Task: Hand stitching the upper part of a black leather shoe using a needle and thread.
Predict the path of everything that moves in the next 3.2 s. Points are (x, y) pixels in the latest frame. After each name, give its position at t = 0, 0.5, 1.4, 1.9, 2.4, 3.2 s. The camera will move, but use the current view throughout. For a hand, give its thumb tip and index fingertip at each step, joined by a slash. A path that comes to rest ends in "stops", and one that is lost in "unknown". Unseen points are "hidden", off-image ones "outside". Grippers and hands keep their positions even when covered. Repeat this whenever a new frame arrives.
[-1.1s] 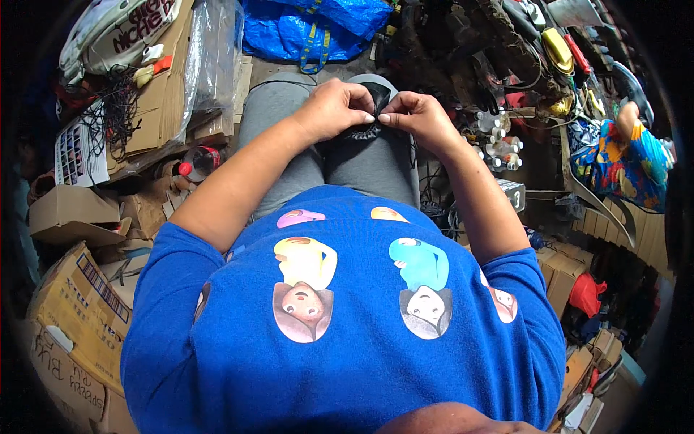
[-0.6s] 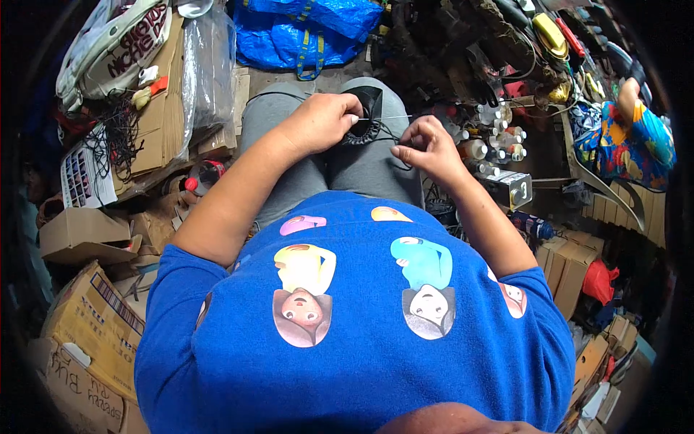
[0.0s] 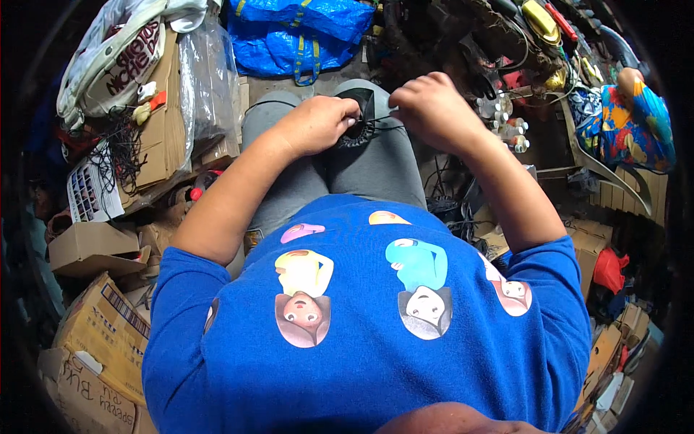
black leather shoe upper: (357, 117) (361, 115) (353, 118) (346, 130) stops
black thread with needles: (386, 119) (400, 122) (365, 118) (389, 111) (269, 130) (361, 122)
left hand: (351, 124)/(353, 119) (359, 127)/(354, 120) (337, 129)/(340, 124) (364, 107)/(363, 116) (50, 191)/(45, 192) (317, 130)/(306, 129)
right hand: (403, 112)/(403, 105) (419, 102)/(416, 94) (397, 119)/(388, 118) (423, 46)/(406, 59) (555, 162)/(559, 157) (400, 142)/(396, 137)

